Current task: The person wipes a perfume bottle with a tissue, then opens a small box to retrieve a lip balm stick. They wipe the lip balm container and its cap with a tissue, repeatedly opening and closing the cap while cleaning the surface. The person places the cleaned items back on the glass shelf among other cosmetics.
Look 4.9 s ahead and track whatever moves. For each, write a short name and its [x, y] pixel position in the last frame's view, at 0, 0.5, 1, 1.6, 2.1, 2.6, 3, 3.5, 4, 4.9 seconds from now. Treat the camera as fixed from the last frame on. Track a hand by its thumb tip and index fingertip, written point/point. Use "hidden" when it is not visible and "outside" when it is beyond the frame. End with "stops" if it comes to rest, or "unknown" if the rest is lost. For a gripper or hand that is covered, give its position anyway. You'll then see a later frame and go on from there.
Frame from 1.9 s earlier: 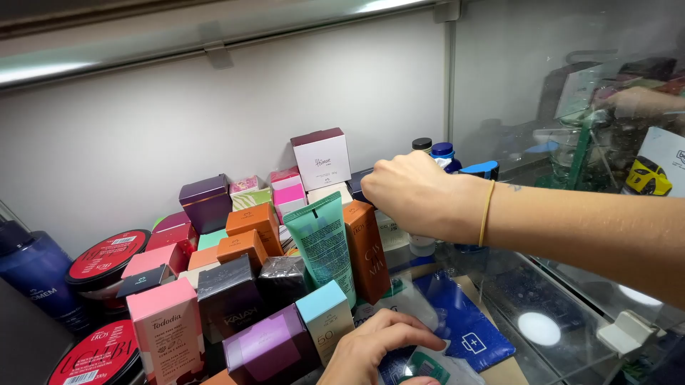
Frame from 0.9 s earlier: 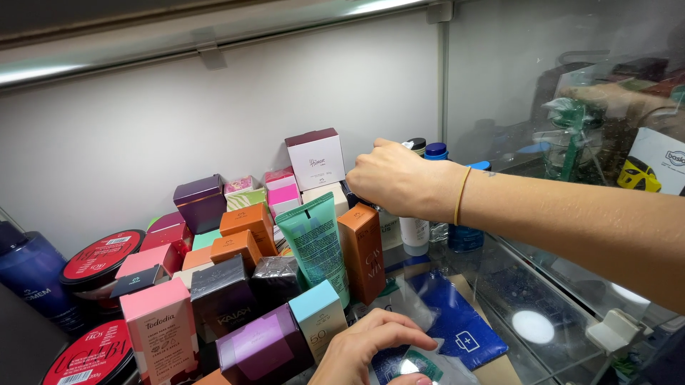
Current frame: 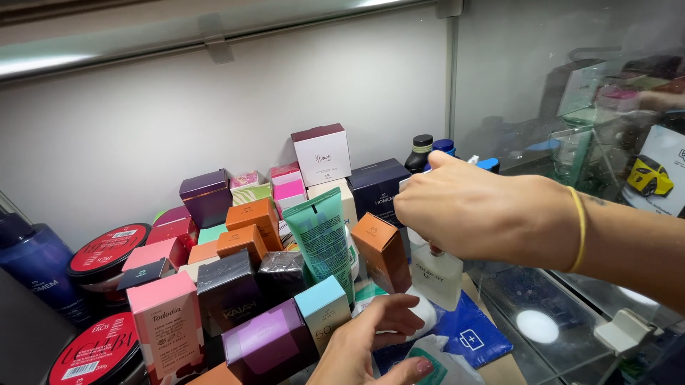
Colbert US glass perfume bottle: [436, 274] [446, 306] [448, 307] [448, 307] [448, 307] [448, 307] [448, 307] [407, 319] [403, 309] [407, 316]
orange Castanha box: [382, 253] [382, 253] [361, 258] [365, 238] [376, 221] [384, 211] stops
white tissue: [472, 160] hidden hidden hidden hidden hidden [483, 266] [405, 282] [412, 314] [438, 295]
left hand: [434, 357]/[419, 303] [432, 347]/[415, 299] [437, 355]/[412, 310] [436, 353]/[415, 298] [437, 354]/[416, 305] [437, 353]/[411, 300] [441, 349]/[411, 291] [432, 334]/[405, 290] [412, 342]/[400, 312] [413, 320]/[381, 258]
right hand: [444, 224]/[451, 237] [436, 275]/[466, 289] [395, 271]/[391, 276] [387, 253]/[375, 224] [397, 206]/[396, 202] [376, 177]/[366, 152] [488, 284]/[474, 250] [451, 313]/[421, 302] [403, 359]/[397, 344] [479, 321]/[462, 338]

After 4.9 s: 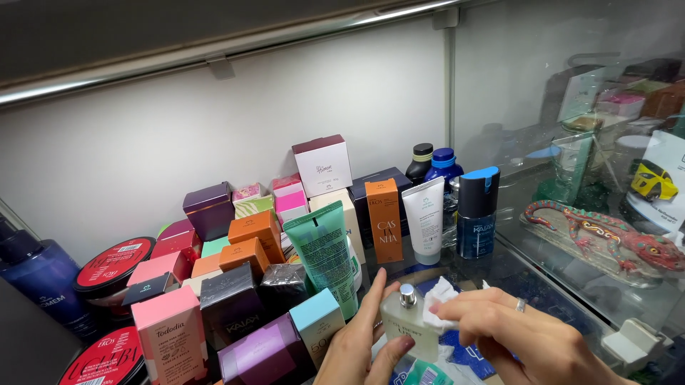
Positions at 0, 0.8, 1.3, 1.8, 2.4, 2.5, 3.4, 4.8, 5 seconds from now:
Colbert US glass perfume bottle: [409, 325] [398, 326] [405, 330] [402, 337] [403, 326] [408, 324] [406, 313] [396, 306] [413, 313]
white tissue: [440, 304] [422, 306] [436, 319] [405, 296] [425, 299] [432, 276] [421, 300] [427, 294] [442, 276]
left hand: [416, 329]/[383, 266] [427, 344]/[410, 298] [433, 351]/[417, 301] [433, 348]/[417, 300] [429, 347]/[419, 301] [432, 346]/[414, 303] [386, 295]/[404, 284] [412, 327]/[391, 280] [430, 331]/[413, 288]
right hand: [482, 330]/[464, 347] [459, 325]/[444, 336] [469, 364]/[465, 370] [454, 333]/[417, 327] [464, 341]/[442, 333] [463, 308]/[449, 304] outside/[430, 324] outside/[437, 298] [495, 320]/[456, 275]

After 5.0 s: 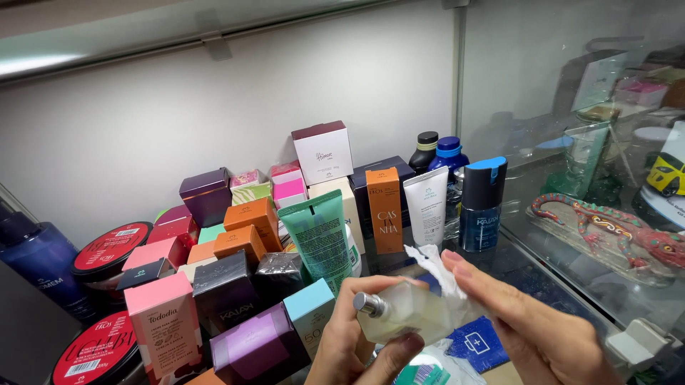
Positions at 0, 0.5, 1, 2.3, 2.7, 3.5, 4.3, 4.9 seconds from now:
Colbert US glass perfume bottle: [407, 313] [428, 338] [424, 332] [433, 308] [432, 314] [430, 331] [479, 268] [496, 245]
white tissue: [440, 273] [455, 313] [462, 349] [423, 324] [437, 310] hidden hidden hidden
left hand: [425, 330]/[409, 284] [441, 369]/[426, 307] [427, 345]/[420, 302] [398, 336]/[373, 262] [418, 356]/[384, 280] [434, 349]/[411, 302] [427, 344]/[410, 283] [433, 344]/[414, 285]
right hand: [494, 321]/[455, 272] [480, 327]/[442, 305] [461, 320]/[409, 306] [424, 379]/[387, 363] outside/[395, 348] [453, 301]/[432, 296] [473, 232]/[512, 240] [503, 289]/[469, 249]

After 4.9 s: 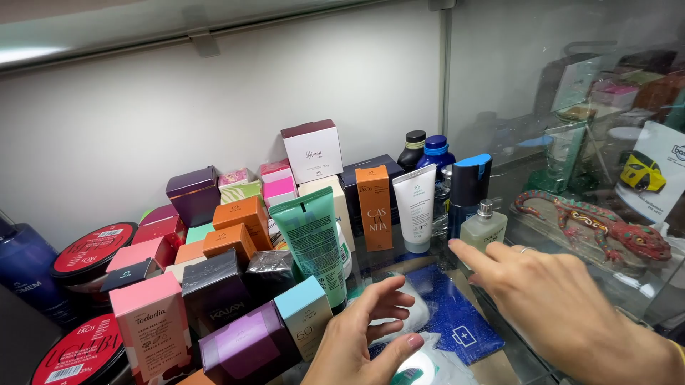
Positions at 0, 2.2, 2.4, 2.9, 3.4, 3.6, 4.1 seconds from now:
small light blue and cream box: [304, 313] [360, 324] [399, 325] [396, 326] [391, 323] [391, 326] [394, 330]
left hand: [426, 333]/[406, 277] [408, 379]/outside [433, 372]/[414, 290] [422, 351]/[406, 300] [420, 354]/[402, 299] [421, 360]/[403, 302] [423, 363]/[403, 303]
right hand: [491, 279]/[458, 241] [403, 321]/[379, 306] [433, 320]/[414, 314] [429, 327]/[419, 324] [428, 331]/[419, 326] [424, 327]/[422, 333] [424, 326]/[422, 334]

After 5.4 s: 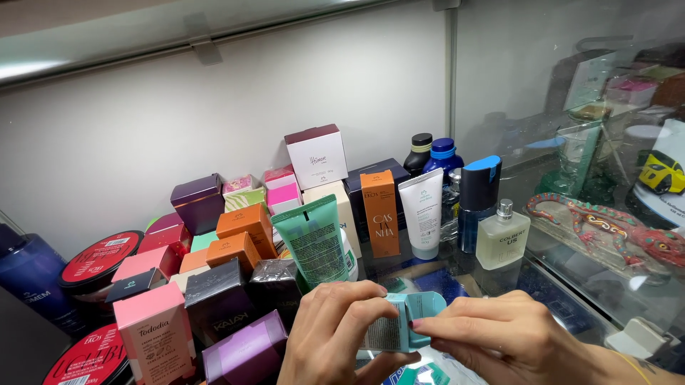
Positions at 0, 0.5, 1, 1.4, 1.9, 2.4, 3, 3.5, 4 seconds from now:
white tissue: hidden [469, 323] [495, 310] [448, 312] [401, 262] [396, 240] [446, 300] [438, 311] [467, 321]
small light blue and cream box: [396, 323] [373, 311] [405, 308] [404, 313] [402, 321] [400, 330] stops
turquoise balm stick: hidden hidden [437, 288] [386, 337] [378, 323] [369, 312] [357, 318] [353, 318] [375, 338]
white balm stick cap: hidden [434, 319] [471, 257] [406, 292] [381, 278] [375, 274] [392, 295] [392, 292] [417, 322]
left hand: [422, 347]/[392, 310] [420, 326]/[414, 339] [396, 333]/[391, 300] [420, 340]/[393, 262] [395, 325]/[383, 261] [390, 319]/[382, 259] [396, 324]/[387, 286] [390, 318]/[389, 282] [407, 338]/[402, 303]
right hand: [440, 344]/[421, 326] [426, 337]/[418, 323] [494, 252]/[472, 249] [419, 282]/[404, 274] [425, 321]/[393, 303] [432, 302]/[384, 282] [401, 306]/[402, 283] [409, 305]/[397, 276] [432, 331]/[421, 297]

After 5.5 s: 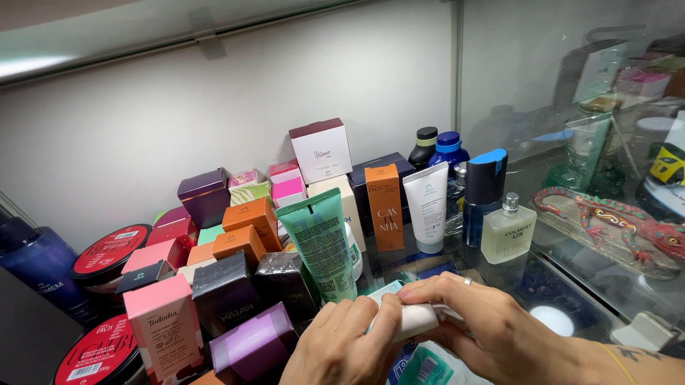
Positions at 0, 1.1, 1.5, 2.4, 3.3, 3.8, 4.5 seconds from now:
white tissue: [449, 314] [451, 310] [455, 303] [469, 321] [435, 331] [494, 310] [488, 326]
turquoise balm stick: hidden [380, 300] [377, 293] [376, 301] [381, 316] [390, 322] [387, 326]
white balm stick cap: [416, 321] [429, 278] [440, 262] [415, 289] [372, 278] [391, 276] [402, 280]
clear plastic inner cap: hidden hidden [397, 277] [383, 292] [414, 319] [446, 296] [438, 323]
left hand: [409, 316]/[393, 298] [391, 314]/[377, 292] [383, 308]/[369, 290] [412, 329]/[404, 284] [388, 319]/[393, 297] [400, 325]/[407, 300] [412, 329]/[410, 306]
right hand: [423, 328]/[408, 298] [452, 282]/[433, 250] [465, 270]/[442, 241] [421, 315]/[465, 312] [430, 331]/[420, 304] [462, 314]/[447, 278] [445, 337]/[446, 305]

